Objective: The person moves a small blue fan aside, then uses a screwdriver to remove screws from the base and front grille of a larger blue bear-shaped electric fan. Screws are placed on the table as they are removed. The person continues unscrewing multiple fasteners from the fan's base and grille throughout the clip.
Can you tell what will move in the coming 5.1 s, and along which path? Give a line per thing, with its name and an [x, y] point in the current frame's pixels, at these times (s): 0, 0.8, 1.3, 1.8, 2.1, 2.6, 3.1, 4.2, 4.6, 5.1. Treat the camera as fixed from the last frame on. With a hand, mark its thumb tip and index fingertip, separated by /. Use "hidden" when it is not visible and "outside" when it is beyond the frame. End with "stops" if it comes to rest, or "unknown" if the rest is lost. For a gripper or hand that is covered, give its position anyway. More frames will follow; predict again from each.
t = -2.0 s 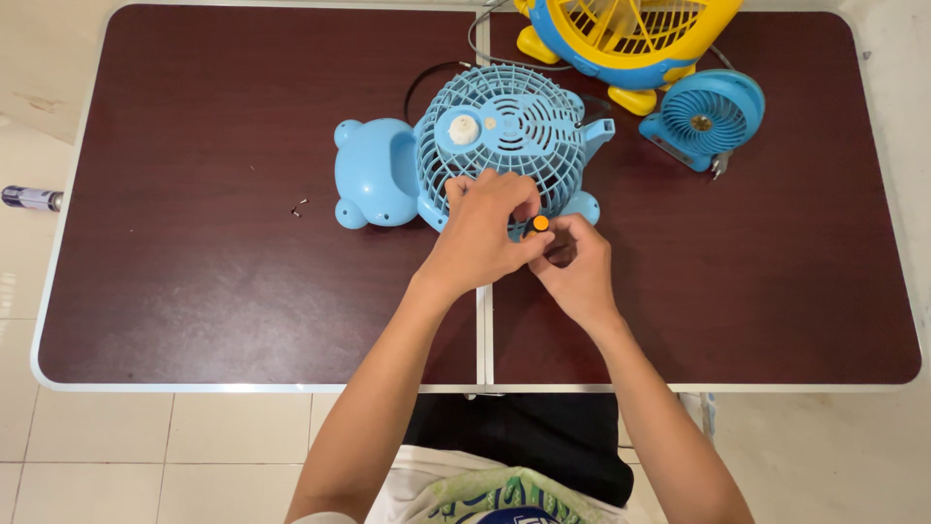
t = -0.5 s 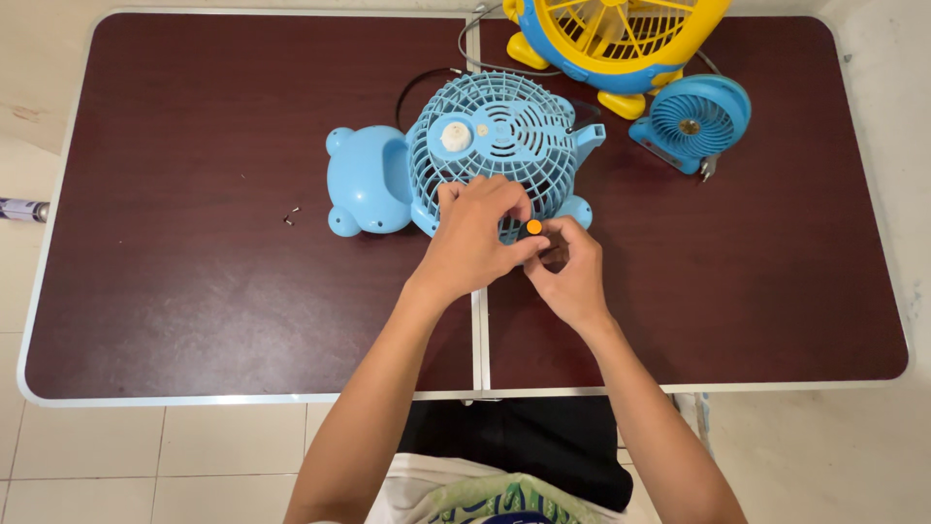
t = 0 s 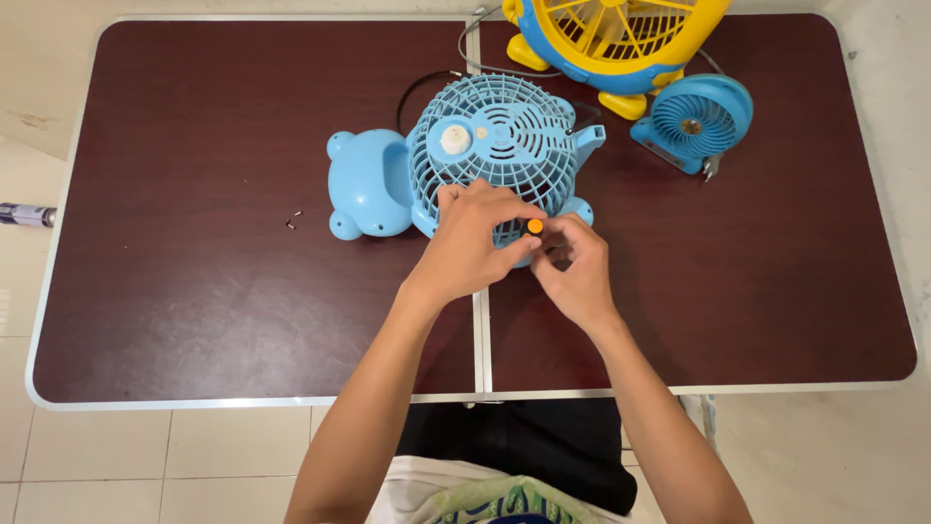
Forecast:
orange and black screwdriver: [534, 230] [533, 227] [531, 230] [531, 232] [535, 231] [531, 231] [532, 231] [536, 223] [532, 223] [479, 193]
left hand: [534, 249]/[540, 225] [533, 243]/[540, 221] [535, 248]/[533, 228] [548, 256]/[521, 230] [528, 248]/[539, 226] [533, 248]/[544, 216] [542, 255]/[529, 223] [529, 240]/[538, 213] [523, 231]/[534, 197] [473, 196]/[471, 160]

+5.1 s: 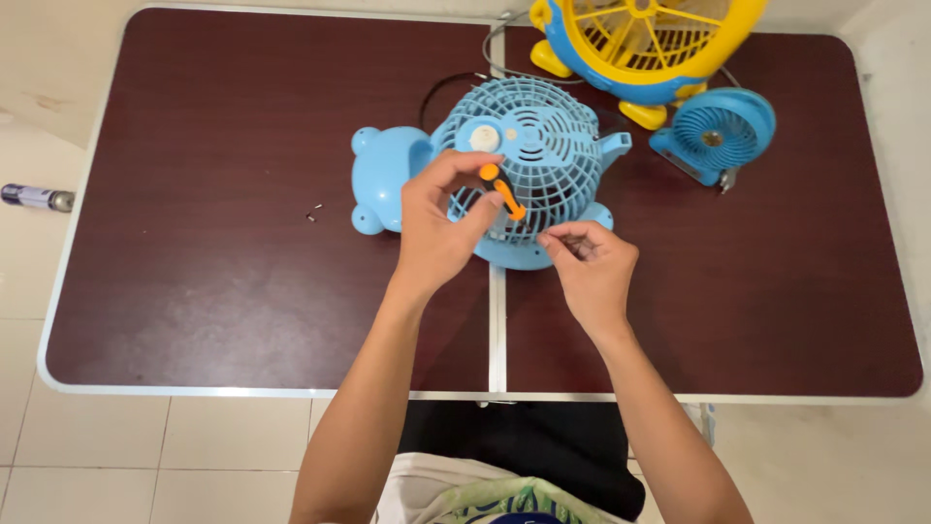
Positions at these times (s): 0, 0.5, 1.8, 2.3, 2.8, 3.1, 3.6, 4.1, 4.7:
orange and black screwdriver: [505, 195] [342, 200] [265, 196] [282, 187] [412, 187] [535, 195] [619, 196] [636, 189] [640, 195]
small metal screw: [540, 239] [409, 209] [301, 211] [310, 214] [320, 216] stops
left hand: [498, 198]/[499, 162] [337, 181]/[338, 154] [263, 197]/[267, 176] [285, 194]/[281, 176] [413, 180]/[403, 155] [536, 199]/[527, 168] [622, 211]/[637, 178] [636, 200]/[654, 172] [639, 209]/[658, 181]
right hand: [545, 237]/[548, 230] [404, 211]/[398, 200] [304, 211]/[304, 215] [290, 204]/[283, 187] [414, 221]/[421, 201] [529, 228]/[533, 209] [599, 227]/[607, 214] [619, 213]/[626, 198] [622, 219]/[629, 196]

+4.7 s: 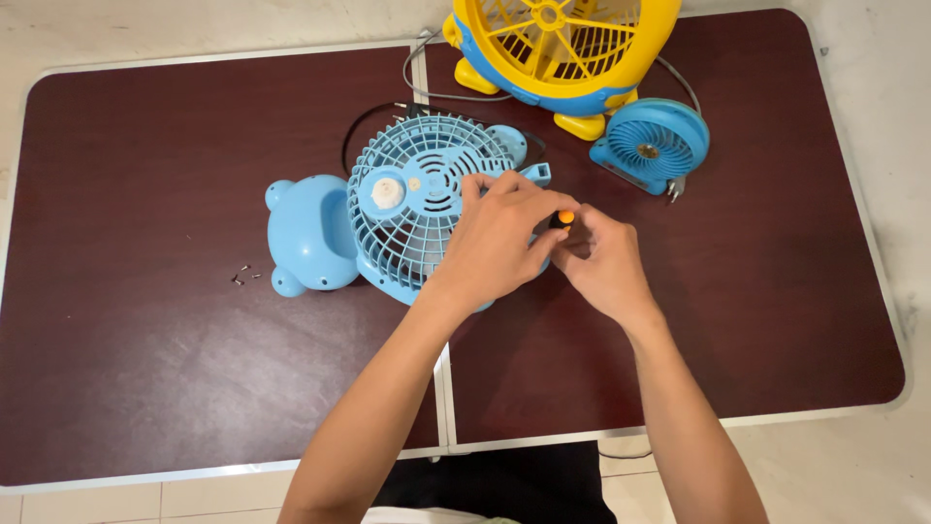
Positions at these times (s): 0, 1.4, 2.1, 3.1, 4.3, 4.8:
orange and black screwdriver: [561, 221] [551, 242] [550, 246] [560, 238] [554, 240] [558, 233]
left hand: [557, 241]/[570, 210] [538, 259]/[562, 241] [546, 262]/[557, 239] [561, 251]/[553, 234] [575, 262]/[547, 239] [554, 248]/[557, 227]
right hand: [552, 244]/[556, 219] [542, 261]/[546, 242] [543, 262]/[546, 250] [541, 260]/[552, 232] [544, 256]/[553, 238] [547, 253]/[554, 226]

